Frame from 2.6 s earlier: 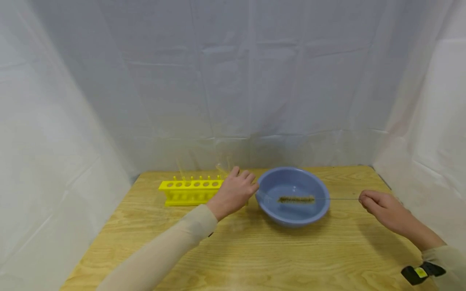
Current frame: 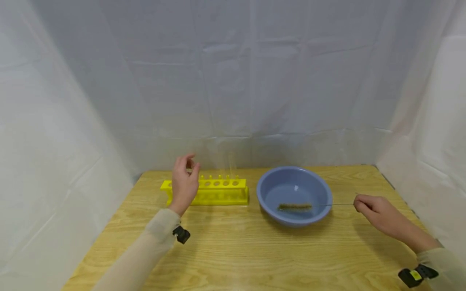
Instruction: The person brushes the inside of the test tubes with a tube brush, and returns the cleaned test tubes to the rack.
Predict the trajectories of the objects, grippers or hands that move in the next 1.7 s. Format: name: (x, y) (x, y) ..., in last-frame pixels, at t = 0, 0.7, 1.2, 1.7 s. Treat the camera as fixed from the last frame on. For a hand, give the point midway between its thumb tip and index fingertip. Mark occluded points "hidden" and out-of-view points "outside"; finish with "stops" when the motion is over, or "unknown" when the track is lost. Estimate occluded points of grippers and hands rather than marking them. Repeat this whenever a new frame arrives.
left hand: (194, 158) (191, 164) (191, 167) (190, 174)

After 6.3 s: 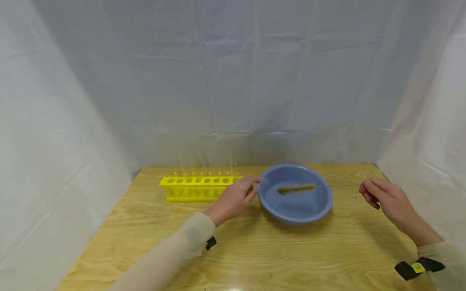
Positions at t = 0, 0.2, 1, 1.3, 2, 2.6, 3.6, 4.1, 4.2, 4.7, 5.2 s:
wire tube brush: (320, 187) (320, 187) (319, 187) (317, 186) (300, 185) (277, 189) (268, 192) stops
clear glass test tube: (240, 188) (243, 189) (247, 192) (248, 190) (251, 189) (257, 190) (260, 192) stops
left hand: (253, 185) (256, 187) (259, 190) (259, 188) (263, 187) (269, 190) (275, 191) (276, 192) (275, 192) (274, 191) (276, 194)
right hand: (352, 187) (354, 186) (352, 187) (349, 188) (330, 187) (306, 190) (296, 194) (298, 193) (298, 193) (295, 193) (295, 199)

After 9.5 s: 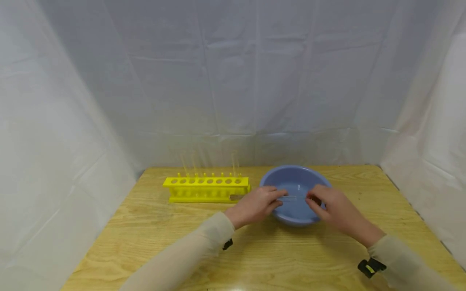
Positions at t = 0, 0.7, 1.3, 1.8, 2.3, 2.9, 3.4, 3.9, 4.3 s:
wire tube brush: (274, 197) (275, 200) (276, 198) (277, 199) (288, 198) (298, 197) (314, 195) (314, 193) (302, 196)
clear glass test tube: (264, 197) (265, 199) (265, 197) (264, 198) (261, 197) (256, 196) (250, 196) (247, 196) (251, 197)
left hand: (279, 198) (280, 200) (279, 198) (277, 199) (275, 198) (271, 196) (266, 194) (262, 195) (267, 196)
right hand: (297, 200) (303, 206) (304, 206) (308, 204) (318, 204) (336, 202) (354, 201) (349, 197) (335, 200)

